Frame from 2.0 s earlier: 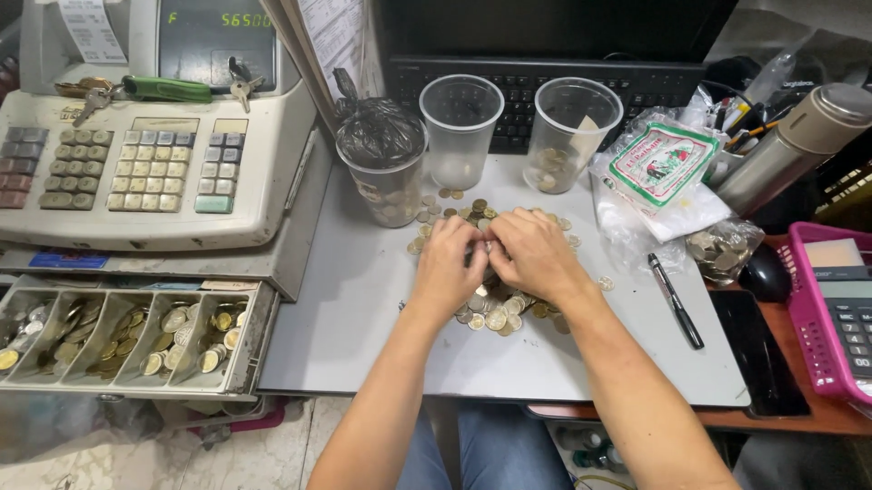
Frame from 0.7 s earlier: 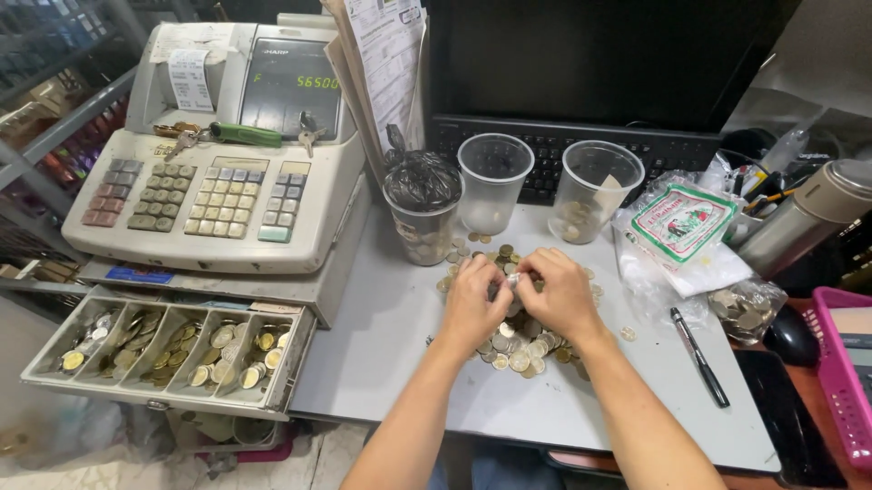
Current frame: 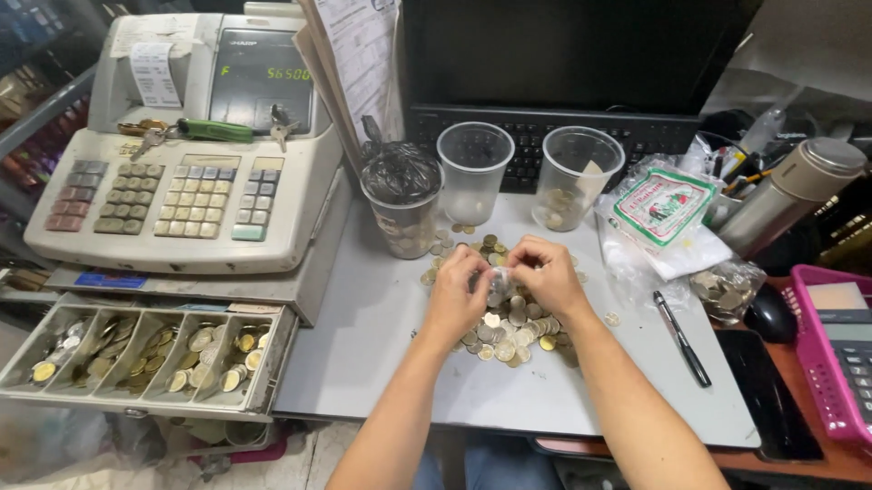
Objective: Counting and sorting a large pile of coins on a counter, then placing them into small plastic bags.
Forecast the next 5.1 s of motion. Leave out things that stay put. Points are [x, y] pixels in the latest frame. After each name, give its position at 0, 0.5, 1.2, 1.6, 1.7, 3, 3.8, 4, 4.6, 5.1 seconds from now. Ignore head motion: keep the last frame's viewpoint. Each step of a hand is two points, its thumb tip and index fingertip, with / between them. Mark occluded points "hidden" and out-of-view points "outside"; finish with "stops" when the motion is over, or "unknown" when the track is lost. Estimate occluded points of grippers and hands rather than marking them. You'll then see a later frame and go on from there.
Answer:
left hand: [491, 273]/[488, 278] [488, 269]/[487, 275] [475, 259]/[475, 265] [489, 274]/[484, 273] [489, 274]/[483, 270] [490, 268]/[478, 263] [488, 256]/[489, 259] [478, 254]/[481, 260] [492, 263]/[487, 261] [495, 268]/[492, 267]
right hand: [507, 269]/[508, 270] [503, 282]/[496, 272] [505, 274]/[507, 274] [497, 283]/[496, 270] [497, 274]/[496, 267] [506, 252]/[505, 248] [496, 264]/[491, 258] [491, 279]/[490, 261] [501, 257]/[487, 244] [493, 278]/[487, 260]

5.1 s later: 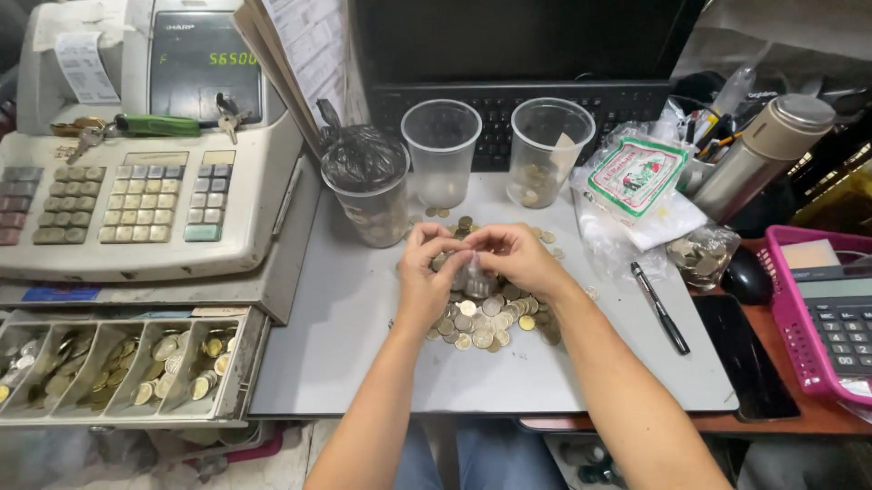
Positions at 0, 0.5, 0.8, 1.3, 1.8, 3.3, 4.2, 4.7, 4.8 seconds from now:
small clear plastic coin bag: [476, 276] [475, 270] [478, 268] [491, 263] [470, 254] [485, 202] [557, 201] [567, 209] [550, 227]
left hand: [470, 250]/[467, 249] [461, 244]/[461, 251] [468, 249]/[461, 255] [511, 296]/[472, 290] [471, 241]/[460, 264] [470, 149]/[482, 154] [544, 172]/[546, 173] [531, 175]/[521, 188] [504, 221]/[499, 226]
right hand: [470, 260]/[462, 242] [475, 254]/[469, 232] [473, 259]/[476, 258] [481, 232]/[479, 236] [480, 217]/[477, 218] [502, 115]/[499, 127] [585, 192]/[561, 201] [586, 230]/[579, 227] [582, 237]/[583, 223]

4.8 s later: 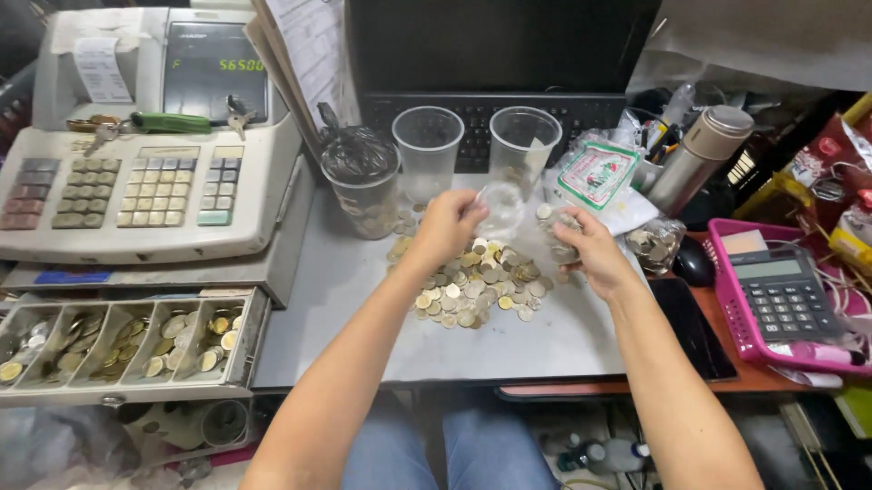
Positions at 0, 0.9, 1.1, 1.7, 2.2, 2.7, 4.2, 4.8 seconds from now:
small clear plastic coin bag: [525, 219] [522, 261] [520, 263] [525, 228] [513, 200] [503, 170] [472, 244] [482, 239]
left hand: [485, 213]/[480, 217] [503, 245]/[507, 239] [501, 236]/[502, 236] [484, 194]/[476, 195] [466, 148]/[464, 153] [502, 119]/[494, 114] [470, 244]/[462, 231] [462, 247]/[456, 228]
right hand: [552, 227]/[553, 216] [550, 252]/[549, 248] [556, 234]/[556, 236] [549, 171]/[554, 177] [555, 136]/[551, 146] [556, 108]/[553, 119] [460, 244]/[457, 224] [582, 198]/[557, 172]

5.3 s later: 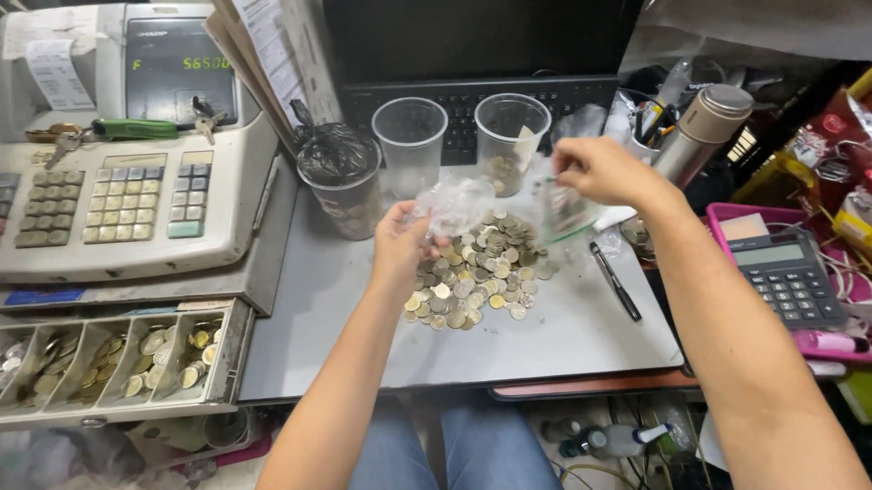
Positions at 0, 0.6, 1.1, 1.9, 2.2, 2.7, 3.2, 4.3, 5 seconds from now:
small clear plastic coin bag: [455, 206] [466, 280] [475, 279] [538, 174] [558, 148] [570, 151] [527, 191] stops
green and red printed plastic packet: [565, 204] [491, 270] [499, 275] [470, 233] [347, 241] [292, 227] [295, 241] stops
clear plastic cup: [410, 146] [410, 146] [410, 146] [410, 146] [410, 146] [410, 146] [406, 151] [328, 277] [328, 277]
left hand: [433, 218]/[427, 208] [462, 276]/[473, 259] [464, 285]/[455, 262] [458, 230]/[451, 220] [338, 244]/[353, 226] [333, 258]/[329, 256] [371, 271]/[372, 273] [365, 295]/[297, 255] [370, 301]/[290, 261]
right hand: [560, 182]/[561, 175] [476, 235]/[477, 226] [507, 209]/[508, 198] [563, 194]/[555, 175] [582, 171]/[586, 150] [571, 169]/[580, 137] [458, 153]/[440, 157] [393, 370]/[407, 308] [479, 341]/[489, 283]

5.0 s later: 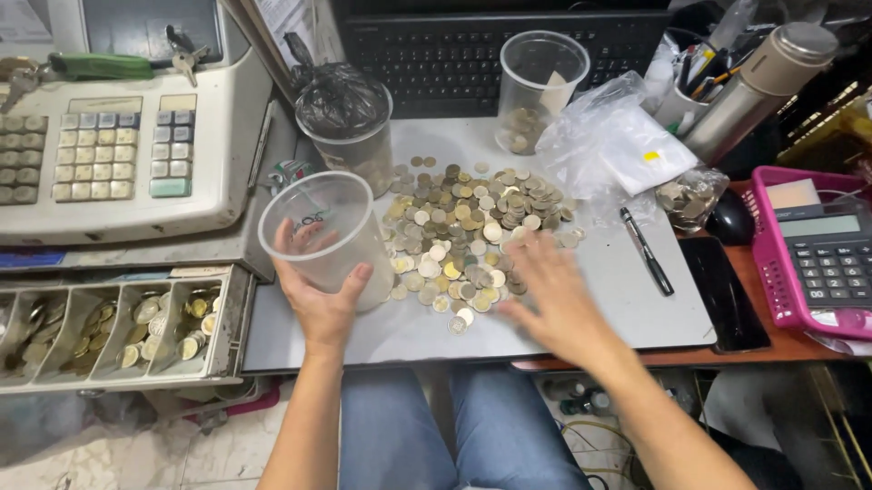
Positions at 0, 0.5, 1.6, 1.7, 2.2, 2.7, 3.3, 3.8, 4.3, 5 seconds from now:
clear plastic cup: [331, 241] [330, 241] [406, 430] [405, 435] [437, 412] [456, 410] [458, 407] [450, 406] [445, 409] [454, 406]
left hand: [378, 265]/[288, 219] [365, 262]/[286, 219] outside/[393, 375] [398, 472]/[397, 372] [459, 427]/[429, 363] [472, 428]/[439, 360] [476, 426]/[439, 356] [472, 424]/[434, 352] [468, 425]/[422, 345] [473, 428]/[429, 358]
right hand: [493, 308]/[505, 246] [459, 377]/[460, 315] [432, 459]/[415, 405] [427, 470]/[413, 413] [443, 392]/[436, 327] [488, 345]/[498, 271] [484, 396]/[475, 327] [441, 386]/[435, 314] [414, 388]/[405, 312] [489, 368]/[488, 331]

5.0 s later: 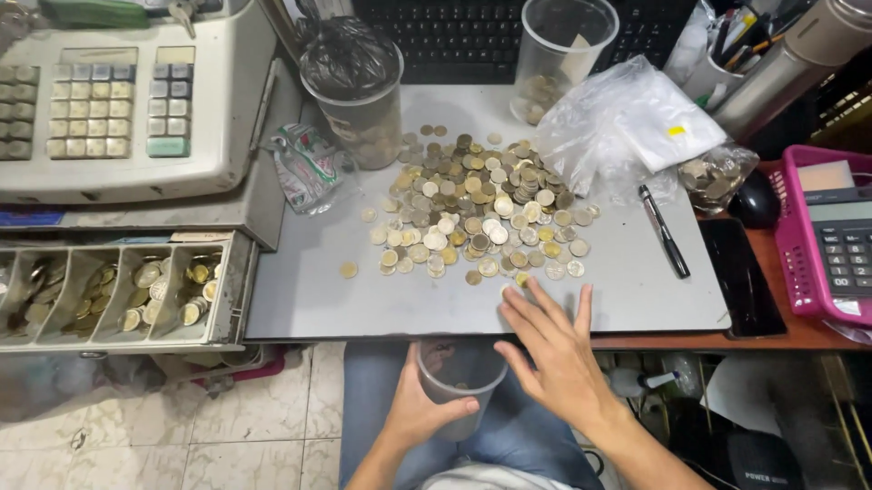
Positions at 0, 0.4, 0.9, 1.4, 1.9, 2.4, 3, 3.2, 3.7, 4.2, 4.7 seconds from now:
right hand: [497, 346]/[498, 309] [461, 348]/[469, 276] [483, 350]/[493, 273] [490, 364]/[494, 286] [524, 368]/[528, 294] [518, 354]/[529, 274] [528, 333]/[549, 261] [532, 363]/[539, 298] [568, 316]/[594, 268] [551, 313]/[576, 252] [534, 349]/[537, 298]

